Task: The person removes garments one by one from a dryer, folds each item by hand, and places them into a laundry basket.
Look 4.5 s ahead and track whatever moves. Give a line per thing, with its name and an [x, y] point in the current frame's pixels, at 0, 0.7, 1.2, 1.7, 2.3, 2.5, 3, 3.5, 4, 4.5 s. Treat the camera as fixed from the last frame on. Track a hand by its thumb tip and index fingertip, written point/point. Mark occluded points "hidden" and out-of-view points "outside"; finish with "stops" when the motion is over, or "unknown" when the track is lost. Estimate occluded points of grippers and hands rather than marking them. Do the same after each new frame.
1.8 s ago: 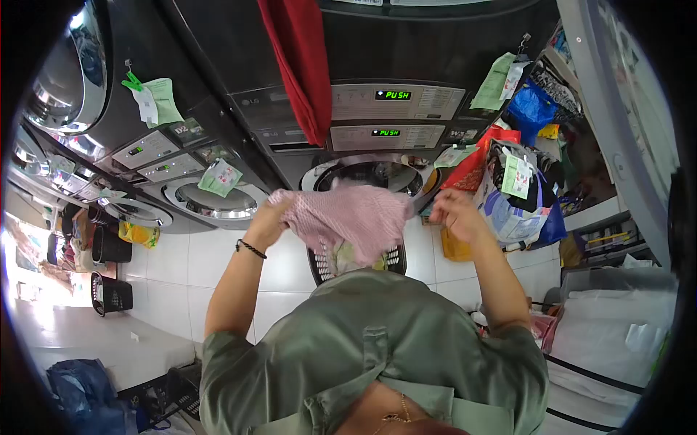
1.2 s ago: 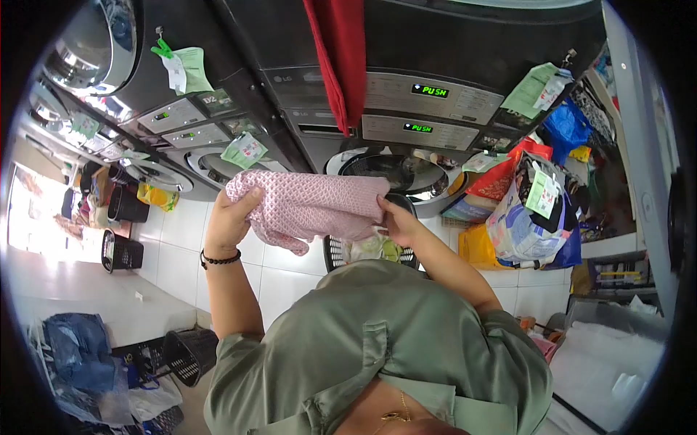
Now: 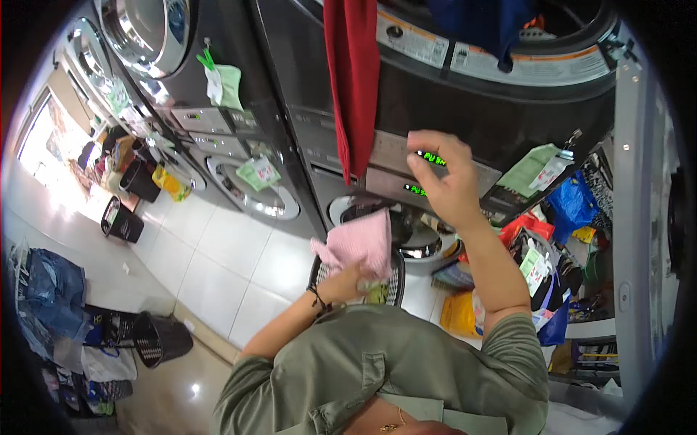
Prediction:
pink knitted garment: [357, 246] [302, 312] [302, 312] [302, 312] [302, 312] [302, 312] [302, 312] hidden hidden hidden
dark red garment: [352, 71] outside [352, 116] [325, 291] [300, 233] [310, 223] [325, 265] [357, 249] [333, 280] [345, 275]
left hand: [365, 291]/[373, 271] [292, 308]/[294, 294] [346, 282]/[350, 246] [329, 273]/[330, 264] [225, 190]/[231, 176] [232, 179]/[240, 169] [345, 212]/[348, 199] [330, 285]/[346, 287] [332, 255]/[344, 251] [321, 287]/[315, 279]
right hand: [415, 162]/[416, 147] outside [274, 307]/[283, 296] [333, 256]/[345, 257] [395, 223]/[390, 208] [392, 230]/[401, 204] [345, 228]/[361, 203] [363, 190]/[378, 162] [354, 276]/[361, 252] [352, 291]/[350, 269]

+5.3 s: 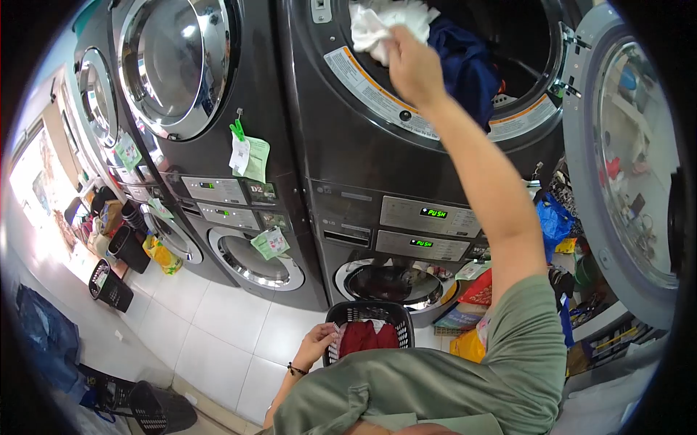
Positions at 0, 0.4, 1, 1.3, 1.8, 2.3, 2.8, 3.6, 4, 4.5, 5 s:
white garment: [387, 26] [381, 225] [368, 274] [386, 276] [402, 294] [411, 300] [377, 318] [383, 313] [388, 326] [381, 340] [381, 340]
navy blue garment: [466, 67] [466, 67] [466, 67] [466, 67] [466, 67] [466, 67] [466, 67] [466, 67] [466, 67] [466, 67] [451, 71]
left hand: [334, 334]/[334, 325] [335, 260]/[361, 256] [358, 227]/[364, 223] [260, 189]/[276, 184] [356, 237]/[356, 226] [309, 303]/[311, 295] [314, 316]/[322, 310] [338, 281]/[333, 287] [370, 311]/[375, 300] [351, 364]/[356, 351] [335, 365]/[335, 349]
right hand: [388, 46]/[387, 38] [363, 335]/[354, 321] [396, 260]/[407, 233] [458, 221]/[450, 212] [407, 223]/[399, 223] [489, 243]/[483, 247] [422, 336]/[419, 325] [428, 297]/[431, 297] [413, 314]/[410, 297] [405, 291]/[403, 277] [398, 84]/[399, 79]

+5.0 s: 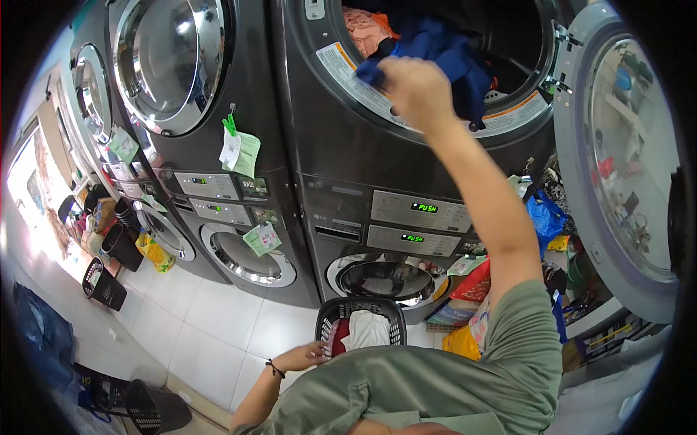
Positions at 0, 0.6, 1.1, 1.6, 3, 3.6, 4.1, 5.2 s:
navy blue garment: [438, 63] [393, 223] [326, 309] [295, 255] [297, 308] [315, 315] [305, 321] [361, 306]
left hand: [327, 360]/[327, 345] [365, 326]/[372, 305] [361, 279]/[363, 263] [256, 218]/[250, 203] [237, 311]/[253, 299] [226, 284]/[227, 282] [329, 281]/[321, 262] [341, 351]/[347, 341]
right hand: [387, 78]/[389, 74] [345, 345]/[336, 314] [362, 292]/[367, 269] [416, 268]/[421, 263] [460, 224]/[443, 229] [513, 251]/[533, 253] [389, 272]/[384, 257] [390, 294]/[386, 286]

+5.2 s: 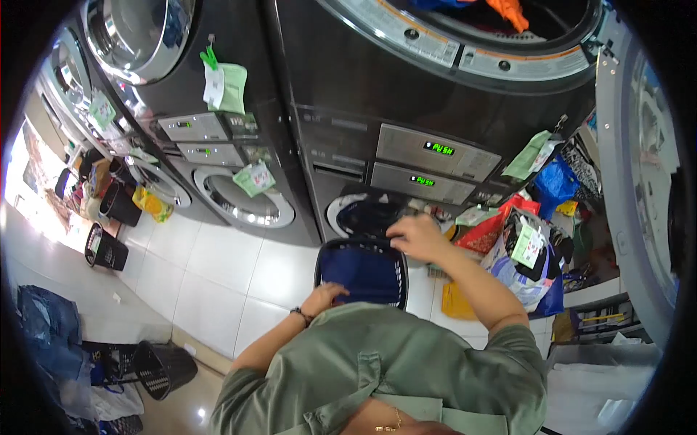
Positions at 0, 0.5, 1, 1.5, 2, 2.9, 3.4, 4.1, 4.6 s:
navy blue garment: [362, 274] [359, 307] stops
black garment: hidden outside [475, 120] [408, 314] [428, 294] [366, 269] [346, 269] [366, 292] [370, 269]
left hand: [339, 303]/[346, 292] [341, 298]/[341, 288] [356, 260]/[356, 241] [400, 231]/[397, 215] [360, 198]/[367, 185] [282, 260]/[295, 255] [258, 225]/[260, 220] [357, 272]/[346, 249] [336, 234]/[332, 227]
right hand: [395, 245]/[391, 236] outside [339, 321]/[340, 315] [393, 205]/[396, 211] [460, 150]/[458, 145] [432, 278]/[416, 278] [445, 237]/[451, 212] [371, 257]/[373, 253] [400, 249]/[400, 239]

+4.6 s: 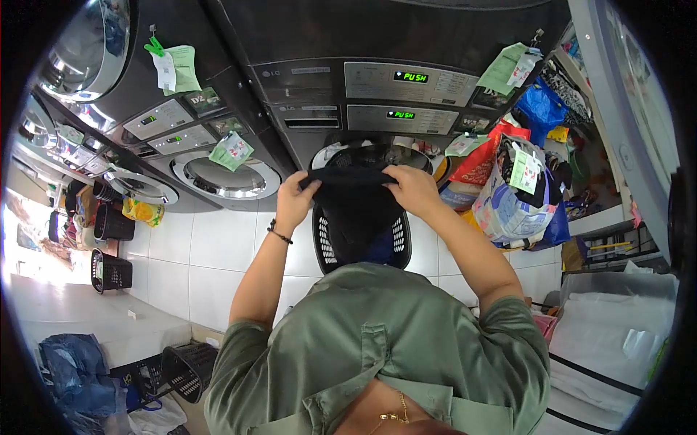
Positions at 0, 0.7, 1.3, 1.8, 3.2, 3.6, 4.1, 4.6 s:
black garment: [354, 207] [369, 230] stops
bright orange garment: hidden hidden outside [390, 190] [348, 219] [356, 214] [356, 224] [354, 196]
left hand: [319, 184]/[314, 178] [343, 253]/[346, 244] [364, 205]/[333, 157] [401, 198]/[405, 172] [249, 192]/[260, 191] [194, 209]/[208, 197] [349, 198]/[349, 193] [326, 222]/[331, 214]
right hand: [390, 186]/[387, 176] outside [369, 127]/[370, 131] [390, 163]/[391, 126] [439, 186]/[436, 183] [519, 179]/[512, 163] [370, 217]/[373, 171] [396, 214]/[388, 206]

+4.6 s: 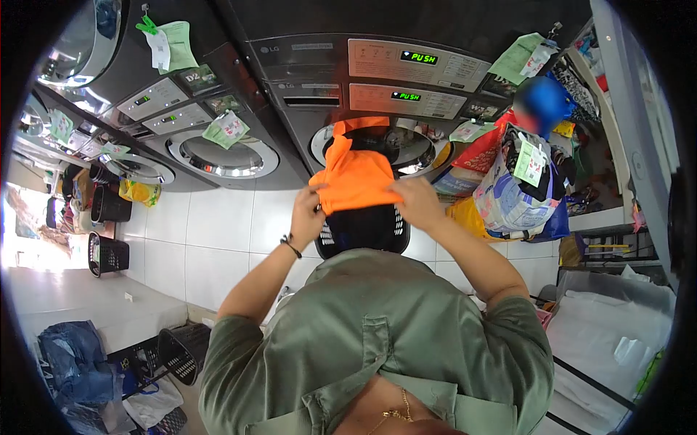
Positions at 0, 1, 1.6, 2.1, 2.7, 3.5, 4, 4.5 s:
bright orange garment: [354, 179] [343, 228] stops
royal blue garment: hidden hidden [367, 168] [345, 135] [366, 160] [367, 164] [390, 230] [339, 173]
left hand: [324, 204]/[329, 196] [332, 249]/[324, 234] [324, 126]/[323, 125] [218, 89]/[226, 74] [235, 156]/[242, 147] [262, 146]/[264, 145] [387, 140]/[364, 67] [338, 180]/[336, 161]
right hand: [397, 199]/[389, 190] outside [402, 137]/[398, 102] [471, 106]/[464, 96] [482, 162]/[476, 148] [475, 156]/[480, 148] [397, 103]/[397, 80] [372, 182]/[365, 169]

